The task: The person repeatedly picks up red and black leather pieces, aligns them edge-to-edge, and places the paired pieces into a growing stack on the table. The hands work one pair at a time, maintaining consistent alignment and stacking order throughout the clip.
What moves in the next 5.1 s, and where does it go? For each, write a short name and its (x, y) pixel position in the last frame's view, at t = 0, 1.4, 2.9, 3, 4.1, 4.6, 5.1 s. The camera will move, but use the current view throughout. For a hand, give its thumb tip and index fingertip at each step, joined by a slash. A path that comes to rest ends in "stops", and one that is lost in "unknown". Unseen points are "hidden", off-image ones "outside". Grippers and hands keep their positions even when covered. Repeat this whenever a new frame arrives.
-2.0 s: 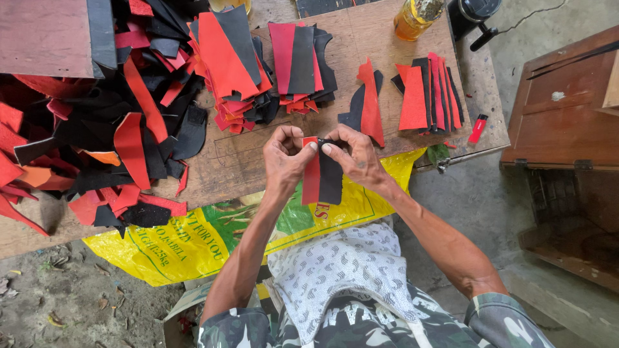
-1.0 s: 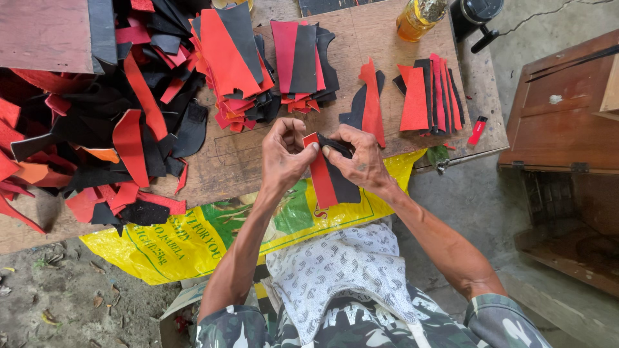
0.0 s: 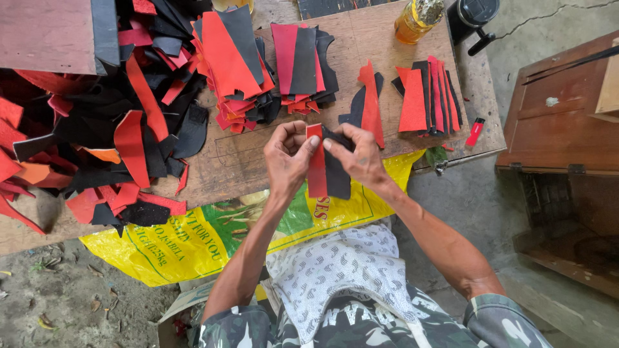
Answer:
joined red and black leather pair: (327, 165) (304, 155) (290, 148) (290, 148) (296, 35) (303, 57) (299, 54)
left hand: (317, 140)/(308, 127) (300, 161)/(284, 143) (279, 155)/(276, 152) (279, 155)/(275, 152) (273, 28)/(275, 20) (281, 40)/(278, 39) (363, 142)/(377, 111)
right hand: (328, 142)/(334, 144) (308, 159)/(303, 148) (287, 170)/(286, 140) (289, 179)/(286, 149) (346, 158)/(348, 153) (360, 154)/(368, 152) (381, 142)/(389, 114)

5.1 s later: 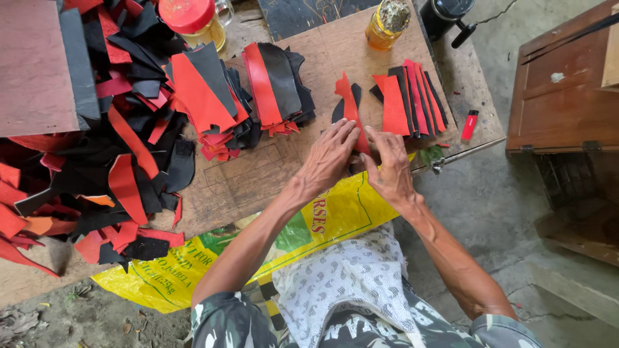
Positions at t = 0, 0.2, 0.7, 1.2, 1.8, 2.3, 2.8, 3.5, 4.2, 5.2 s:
pointed black leather piece: (340, 111) (340, 111) (352, 127) (303, 189) (296, 152) (288, 140) (296, 137) (297, 136) (290, 127) (285, 121)
notched red leather piece: (351, 112) (351, 112) (423, 78) (365, 115) (329, 139) (328, 136) (326, 140) (322, 136) (318, 131) (314, 124)
left hand: (349, 156)/(357, 124) (350, 160)/(332, 119) (348, 152)/(330, 123) (296, 178)/(292, 168) (293, 160)/(283, 150) (297, 172)/(284, 141) (302, 183)/(293, 141) (301, 184)/(293, 143) (297, 178)/(285, 136) (296, 172)/(279, 129)
right hand: (366, 155)/(368, 127) (362, 152)/(361, 122) (418, 127)/(433, 91) (369, 154)/(365, 136) (334, 171)/(330, 156) (331, 170)/(328, 152) (326, 173)/(324, 154) unknown

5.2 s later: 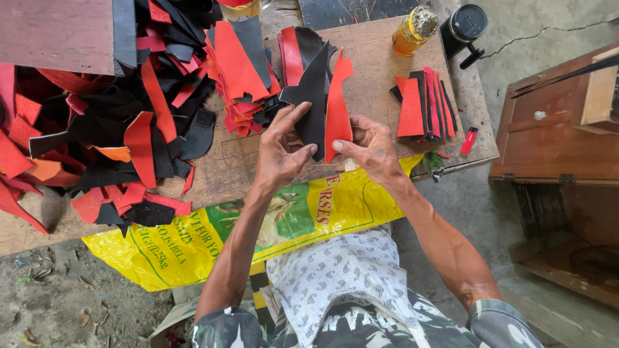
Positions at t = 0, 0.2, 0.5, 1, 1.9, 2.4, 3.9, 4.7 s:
right hand: (337, 146)/(335, 123) (339, 142)/(337, 125) (339, 142)/(337, 125) (339, 143)/(338, 125) (350, 129)/(337, 124) (331, 154)/(335, 126) stops

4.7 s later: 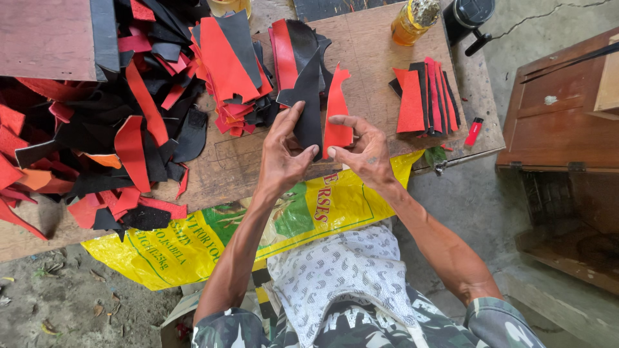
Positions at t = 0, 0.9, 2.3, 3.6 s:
pointed black leather piece: (305, 101) (306, 111) (304, 117) (312, 131)
notched red leather piece: (338, 112) (336, 116) (334, 120) (335, 135)
left hand: (315, 151)/(301, 100) (319, 149)/(314, 117) (318, 156)/(311, 121) (319, 150)/(318, 120)
right hand: (330, 151)/(332, 120) (332, 151)/(331, 128) (328, 156)/(327, 133) (333, 152)/(331, 130)

